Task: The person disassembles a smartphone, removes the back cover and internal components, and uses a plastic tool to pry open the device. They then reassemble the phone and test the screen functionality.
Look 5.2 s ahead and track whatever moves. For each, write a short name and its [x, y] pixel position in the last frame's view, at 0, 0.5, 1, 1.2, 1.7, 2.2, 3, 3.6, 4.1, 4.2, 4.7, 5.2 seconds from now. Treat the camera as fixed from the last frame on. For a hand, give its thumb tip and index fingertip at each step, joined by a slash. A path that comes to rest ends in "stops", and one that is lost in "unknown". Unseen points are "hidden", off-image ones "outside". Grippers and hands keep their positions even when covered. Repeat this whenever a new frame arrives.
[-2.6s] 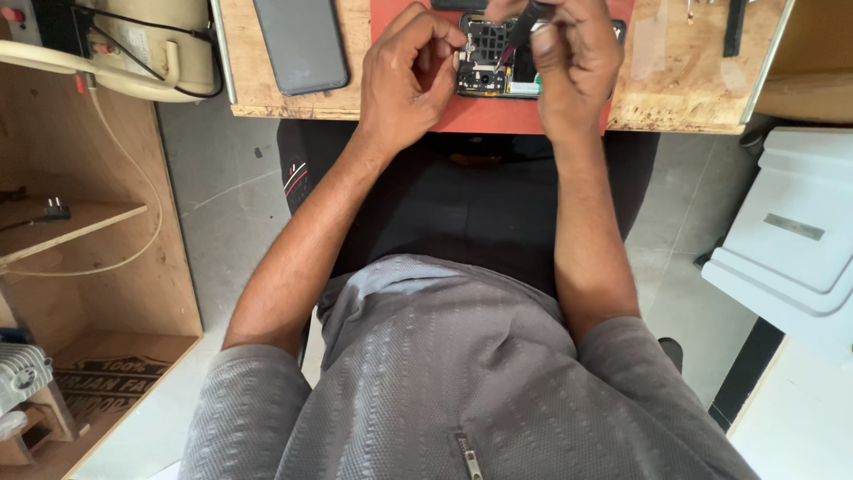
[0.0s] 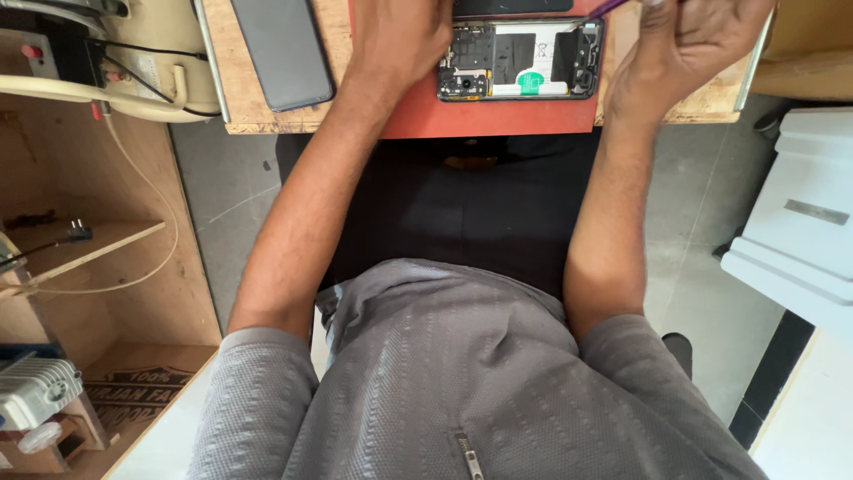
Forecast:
smartphone with exposed internals: [520, 60] [520, 60] [536, 60] [539, 72] [539, 90] [527, 103] [546, 86] [515, 178] [474, 106] [472, 99] [437, 94] [438, 100]

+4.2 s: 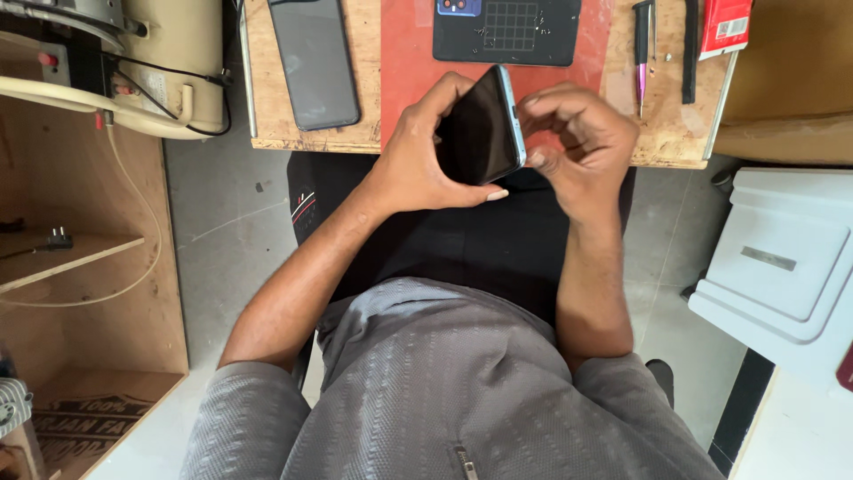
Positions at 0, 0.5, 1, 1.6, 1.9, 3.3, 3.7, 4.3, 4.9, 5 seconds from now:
smartphone with exposed internals: [481, 128] [455, 121] [457, 126] [464, 126] [467, 117] [505, 372] stops
green string with ejector pin: hidden hidden hidden hidden hidden hidden hidden hidden [403, 117] [414, 84]
left hand: [498, 191]/[483, 105] [483, 146]/[444, 81] [483, 141]/[443, 89] [461, 127]/[445, 83] [464, 148]/[468, 67] unknown
right hand: [528, 151]/[532, 104] [495, 173]/[482, 130] [496, 177]/[493, 141] [502, 161]/[500, 135] [520, 143]/[512, 123] [582, 269]/[579, 267] [591, 379]/[590, 372] [621, 386]/[614, 380] [482, 246]/[480, 212] [460, 226]/[457, 204]

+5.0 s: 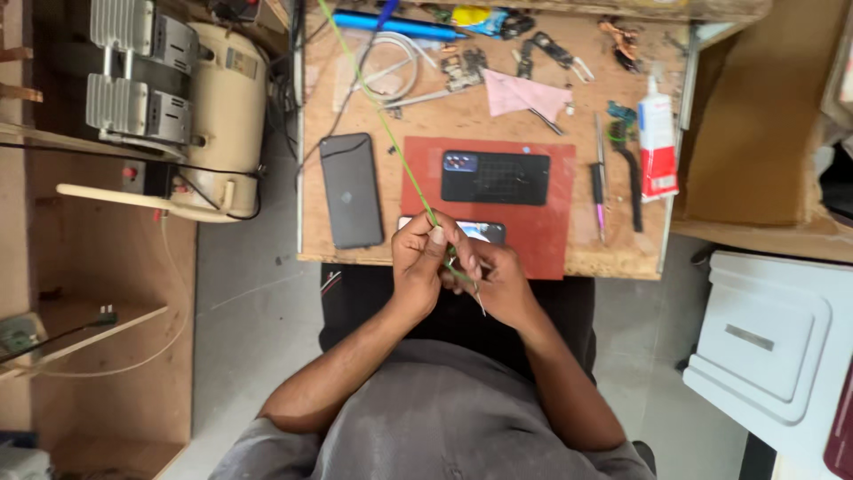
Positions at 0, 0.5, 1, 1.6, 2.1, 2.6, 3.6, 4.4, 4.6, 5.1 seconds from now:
smartphone with exposed internals: [460, 233] [460, 233] [451, 168] [447, 173] [464, 189] [459, 184] [453, 176] [452, 167] [450, 165] [451, 150]
green string with ejector pin: [396, 144] [369, 101] [453, 90] [525, 76] [474, 88] [475, 90] [464, 95] [459, 91] [470, 90] hidden
left hand: [441, 224]/[453, 237] [412, 156]/[426, 166] [444, 160]/[438, 125] [470, 203]/[477, 141] [483, 204]/[461, 154] [482, 202]/[461, 150] [478, 195]/[452, 141] [468, 193]/[455, 131] [469, 191]/[453, 127] [471, 177]/[463, 112]
right hand: [452, 262]/[448, 241] [437, 211]/[423, 206] [502, 203]/[498, 199] [552, 138]/[551, 134] [519, 172]/[526, 162] [523, 185]/[534, 176] [518, 193]/[531, 185] [504, 181]/[520, 180] [517, 173]/[533, 174] [521, 108]/[514, 98]

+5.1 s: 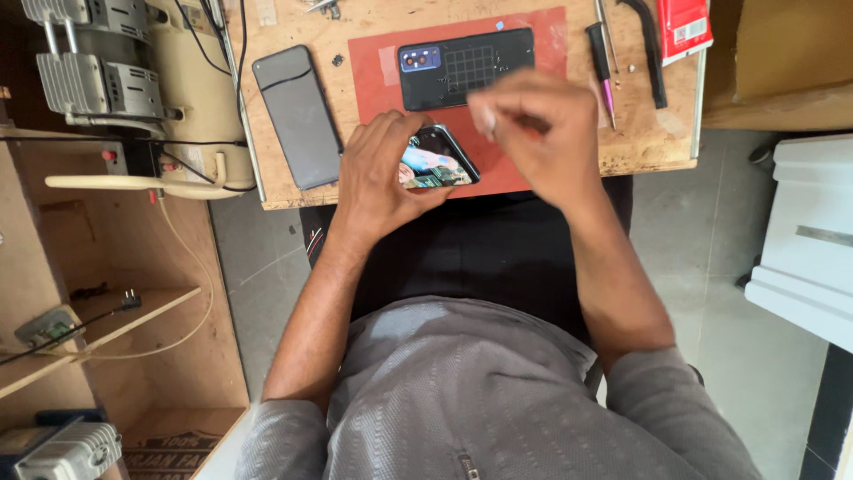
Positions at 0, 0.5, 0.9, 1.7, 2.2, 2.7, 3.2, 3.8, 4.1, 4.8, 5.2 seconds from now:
smartphone with exposed internals: [426, 159] [425, 151] [426, 149] [425, 150] [429, 168] [445, 166] [441, 164] [461, 169] [467, 169] [429, 154] [425, 160]
SIM tray with card: hidden hidden [476, 160] [501, 142] [505, 76] stops
left hand: [450, 183]/[428, 121] [446, 178]/[446, 117] [442, 180]/[441, 114] [451, 177]/[440, 113] [456, 200]/[432, 128] [459, 198]/[487, 115] [460, 203]/[477, 112] [472, 201]/[504, 122] [472, 196]/[517, 132] [439, 161]/[389, 117] [445, 169]/[389, 121]
right hand: [485, 110]/[476, 102] [480, 161]/[481, 154] [477, 156]/[482, 156] [496, 122]/[494, 113] [500, 68]/[502, 38] [495, 155]/[471, 131] [494, 197]/[486, 166] [515, 169]/[515, 144] [519, 155]/[514, 144] [494, 170]/[490, 159] [486, 181]/[485, 170]

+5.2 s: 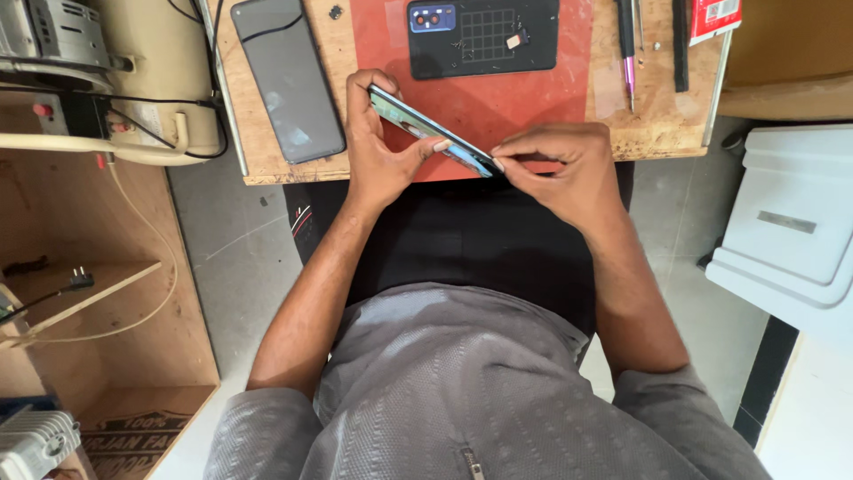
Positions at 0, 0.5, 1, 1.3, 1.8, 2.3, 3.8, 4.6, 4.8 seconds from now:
smartphone with exposed internals: [433, 132] [429, 129] [428, 132] [438, 130] [438, 124] [442, 78] [486, 112] [502, 137] [487, 133]
left hand: [455, 143]/[395, 86] [454, 138]/[394, 85] [452, 134]/[395, 80] [453, 135]/[397, 78] [460, 146]/[399, 79] [469, 110]/outside [509, 164]/[488, 45] [493, 143]/[532, 88] [481, 144]/[523, 86]
right hand: [501, 159]/[502, 147] [444, 125]/[444, 110] [360, 77]/[376, 65] [366, 50]/[387, 42] [490, 186]/[445, 112] [469, 161]/[461, 79] [523, 105]/[532, 79] [554, 109]/[553, 81] [536, 117]/[537, 99]

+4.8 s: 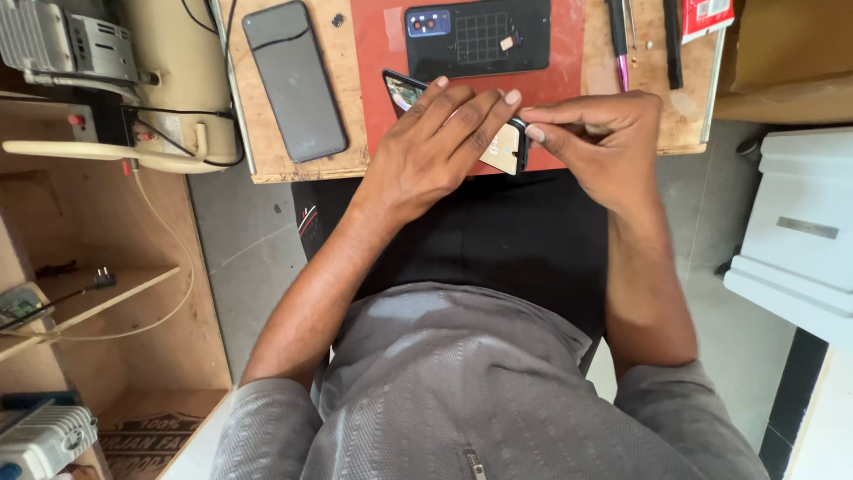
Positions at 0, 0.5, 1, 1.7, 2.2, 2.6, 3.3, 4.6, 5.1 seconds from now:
smartphone with exposed internals: [480, 133] [457, 124] [448, 132] [433, 135] [460, 131] [491, 106] [455, 80] [414, 110] [435, 116]
left hand: [475, 145]/[512, 88] [466, 153]/[380, 38] [458, 164]/[393, 89] [460, 158]/[392, 83] [461, 145]/[398, 91] [480, 143]/[450, 88] [416, 113]/[469, 80] [363, 89]/[449, 72] [387, 98]/[461, 105]
right hand: [528, 119]/[528, 102] [527, 121]/[524, 111] [507, 139]/[504, 126] [370, 90]/[378, 79] [496, 102]/[476, 73] [457, 186]/[479, 22] [457, 149]/[475, 29] [489, 96]/[471, 1] [416, 118]/[417, 88]

